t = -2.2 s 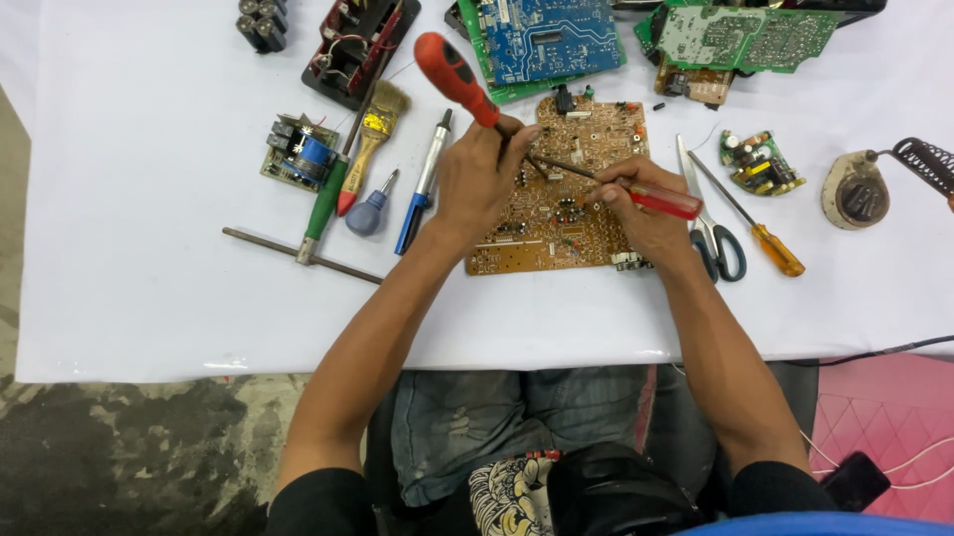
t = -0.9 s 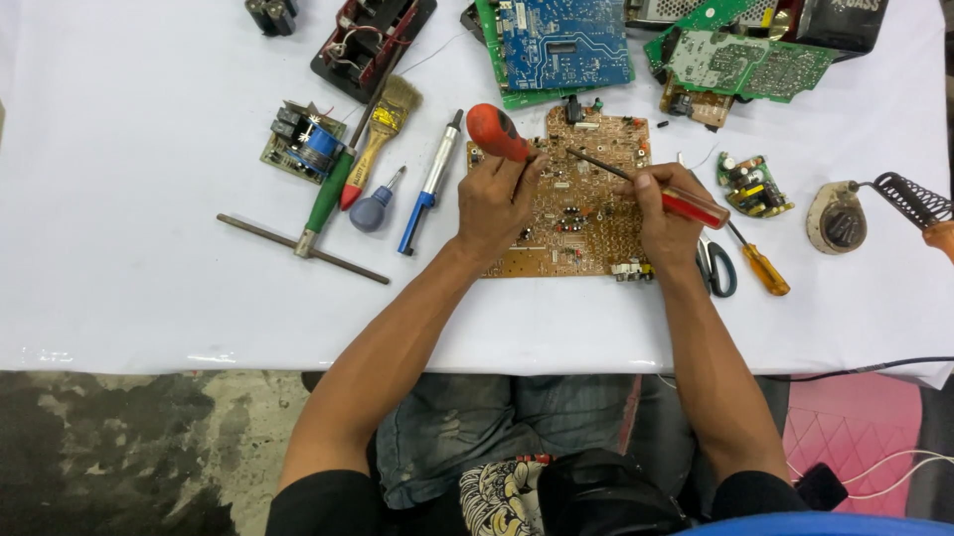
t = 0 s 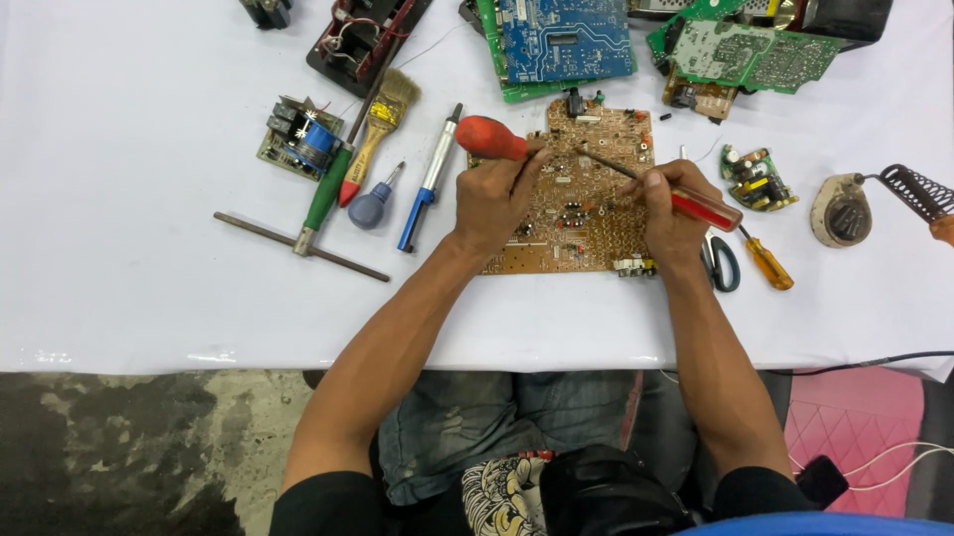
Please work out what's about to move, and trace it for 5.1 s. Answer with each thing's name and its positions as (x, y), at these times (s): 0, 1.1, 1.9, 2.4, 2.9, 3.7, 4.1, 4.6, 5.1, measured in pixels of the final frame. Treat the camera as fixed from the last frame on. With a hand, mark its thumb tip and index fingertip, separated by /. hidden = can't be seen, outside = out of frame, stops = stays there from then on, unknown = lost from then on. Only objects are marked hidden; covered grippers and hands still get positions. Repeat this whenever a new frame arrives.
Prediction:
orange and black handled screwdriver: (504, 144) (503, 160) (515, 177) (518, 173) (517, 175) (520, 179) (516, 172) (511, 153) (516, 165)
red translucent handled screwdriver: (665, 192) (671, 192) (687, 185) (690, 185) (686, 183) (676, 174) (687, 177) (696, 183) (705, 191)
left hand: (547, 152)/(544, 156) (554, 169)/(558, 156) (561, 173)/(568, 159) (562, 174)/(565, 160) (562, 168)/(566, 155) (559, 163)/(568, 151) (556, 160)/(562, 150) (560, 162)/(565, 155) (564, 171)/(566, 162)
right hand: (642, 170)/(633, 182) (654, 170)/(640, 181) (669, 162)/(657, 173) (677, 158)/(664, 171) (668, 160)/(657, 168) (652, 156)/(649, 158) (667, 155)/(658, 163) (684, 158)/(672, 172) (700, 164)/(685, 184)

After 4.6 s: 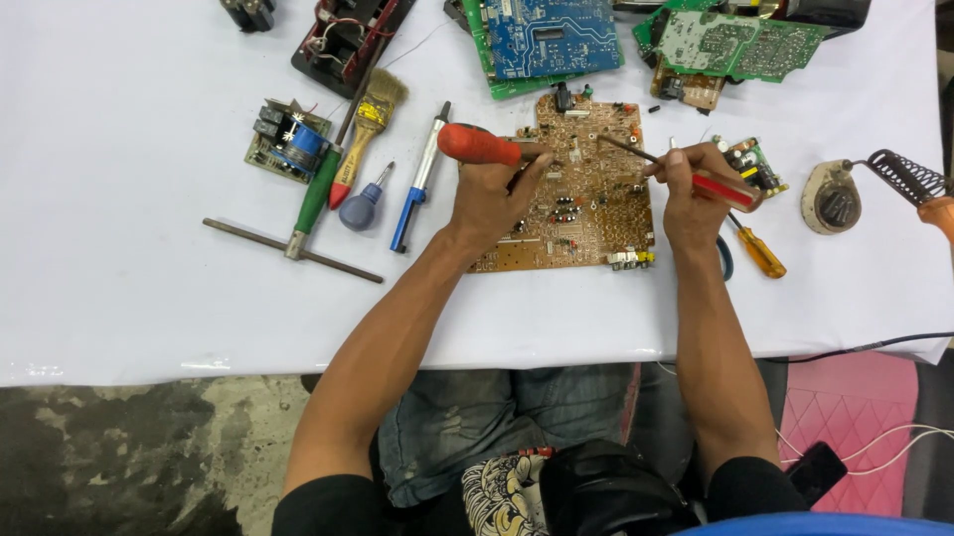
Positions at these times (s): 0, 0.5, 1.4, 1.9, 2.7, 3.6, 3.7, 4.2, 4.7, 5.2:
orange and black handled screwdriver: (498, 150) (504, 162) (497, 160) (500, 162) (494, 145) (507, 169) (503, 163) (509, 168) (500, 164) (501, 167)
red translucent handled screwdriver: (684, 174) (694, 181) (714, 176) (703, 177) (661, 164) (674, 155) (678, 157) (675, 160) (676, 166) (688, 163)
right hand: (671, 149)/(660, 164) (687, 155)/(673, 175) (707, 148)/(695, 172) (688, 152)/(675, 178) (651, 175)/(647, 150) (671, 155)/(654, 147) (674, 153)/(659, 146) (662, 151)/(663, 146) (662, 154)/(663, 158) (683, 146)/(691, 147)

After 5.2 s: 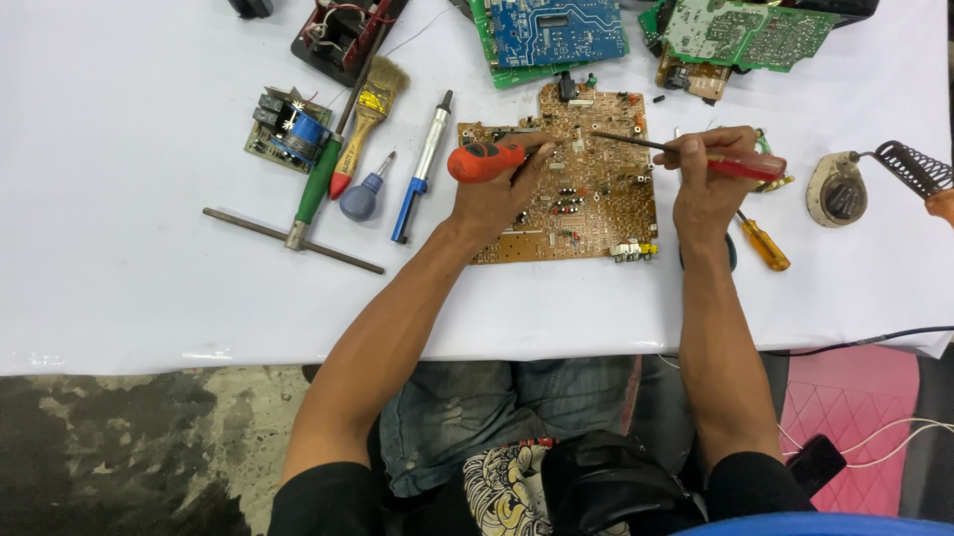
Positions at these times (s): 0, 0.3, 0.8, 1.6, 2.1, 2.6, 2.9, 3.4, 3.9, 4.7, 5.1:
red translucent handled screwdriver: (695, 153) (693, 151) (688, 143) (678, 149) (646, 158) (663, 155) (659, 161) (680, 160) (676, 161) stops
right hand: (689, 136)/(698, 137) (698, 146)/(702, 138) (668, 144)/(691, 132) (659, 145)/(670, 134) (633, 155)/(642, 145) (648, 152)/(656, 143) (641, 157)/(649, 147) (660, 156)/(667, 149) (660, 156)/(663, 150) (652, 158)/(658, 151) (654, 160)/(659, 154)

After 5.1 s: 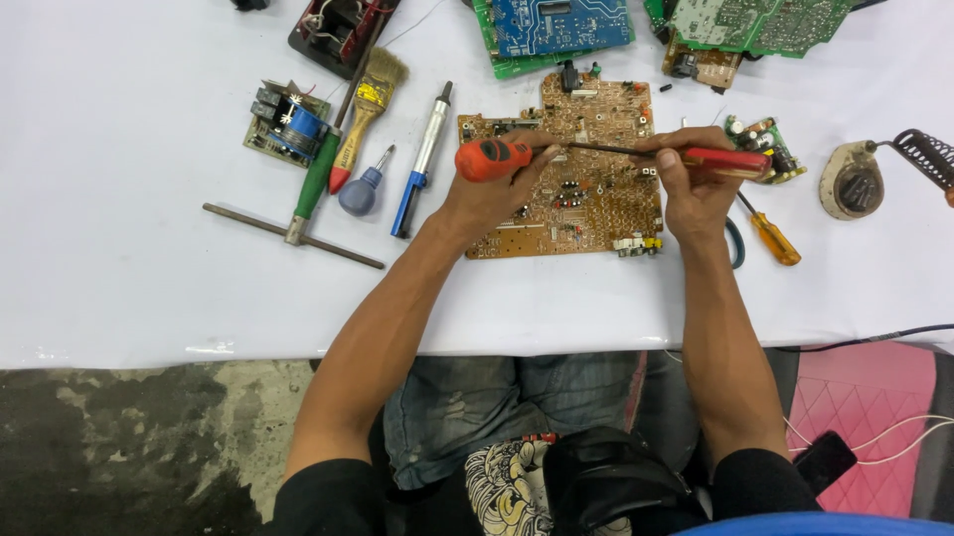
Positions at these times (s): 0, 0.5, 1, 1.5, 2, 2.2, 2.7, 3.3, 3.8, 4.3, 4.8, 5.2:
orange and black handled screwdriver: (511, 156) (513, 162) (514, 160) (512, 162) (506, 163) (505, 160) (501, 152) (495, 151) (493, 154) (487, 143) (493, 147) (494, 136)
red translucent handled screwdriver: (675, 155) (680, 155) (684, 150) (670, 143) (682, 137) (684, 137) (689, 139) (713, 136) (721, 148) (742, 146) stops
right hand: (657, 152)/(662, 146) (664, 150)/(667, 145) (667, 145)/(672, 137) (658, 136)/(664, 129) (667, 131)/(674, 124) (670, 130)/(677, 123) (675, 130)/(681, 124) (698, 126)/(704, 123) (702, 132)/(709, 129) (725, 129)/(729, 130) stops

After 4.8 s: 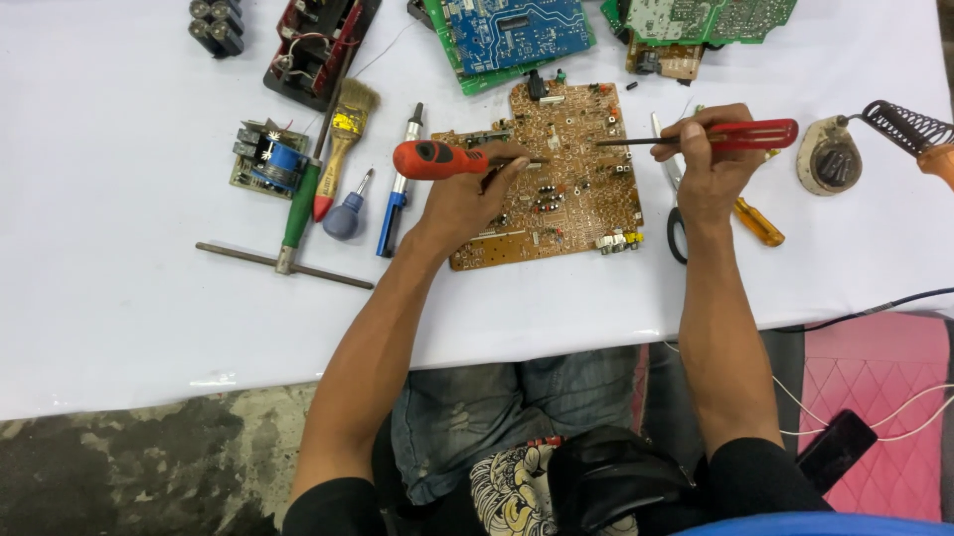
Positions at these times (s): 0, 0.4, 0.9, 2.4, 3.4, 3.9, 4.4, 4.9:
orange and black handled screwdriver: (464, 161) (462, 150) (447, 141) (454, 152) (451, 144) (447, 155) (465, 271) (475, 287)
red translucent handled screwdriver: (701, 138) (703, 140) (667, 142) (680, 134) (677, 143) (674, 140) (614, 237) (583, 248)
left hand: (519, 164)/(527, 156) (524, 167)/(535, 161) (512, 155)/(522, 148) (515, 157)/(520, 148) (513, 162)/(523, 155) (511, 167)/(523, 154) (510, 222)/(515, 209) (510, 229)/(515, 216)
right hand: (689, 121)/(692, 123) (688, 125)/(688, 128) (653, 132)/(654, 130) (665, 124)/(667, 124) (662, 131)/(663, 130) (662, 131)/(661, 131) (599, 233)/(601, 225) (566, 245)/(571, 235)

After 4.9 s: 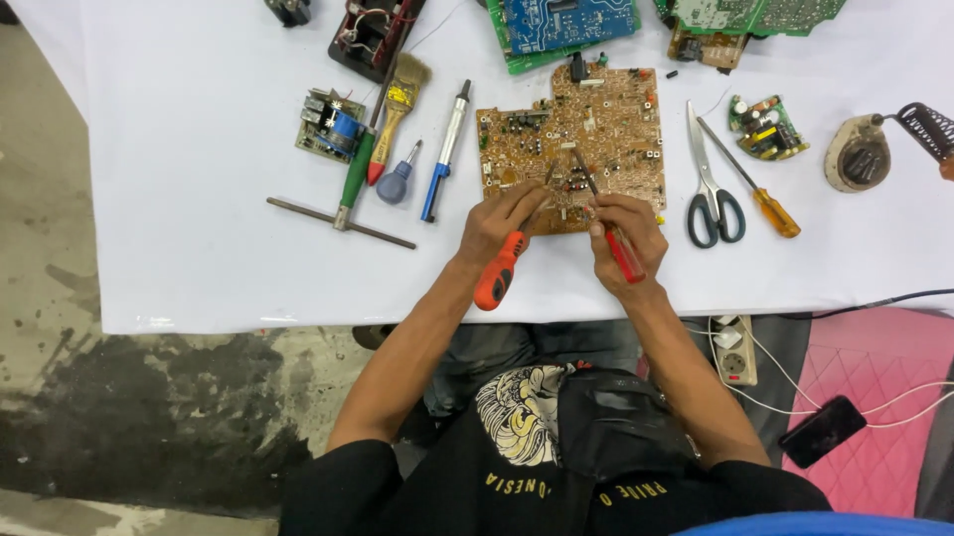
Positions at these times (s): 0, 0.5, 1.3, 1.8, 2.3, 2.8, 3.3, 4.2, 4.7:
orange and black handled screwdriver: (508, 253) (515, 261) (509, 259) (513, 263) (500, 260) (503, 262) (505, 266) (498, 272) (496, 275)
red translucent handled screwdriver: (608, 226) (613, 224) (603, 234) (602, 209) (588, 220) (587, 235) (588, 239) (595, 240) (601, 237)
left hand: (544, 204)/(550, 192) (554, 207)/(561, 197) (535, 200)/(543, 192) (539, 201)/(543, 193) (528, 199)/(528, 188) (533, 200)/(533, 191) (534, 200)/(536, 193) (532, 208)/(535, 201) (539, 213)/(538, 205)
right hand: (594, 223)/(599, 213) (601, 220)/(605, 213) (589, 234)/(591, 225) (587, 210)/(590, 201) (571, 223)/(575, 213) (571, 235)/(573, 227) (572, 237)/(573, 231) (581, 235)/(581, 225) (586, 235)/(594, 228)

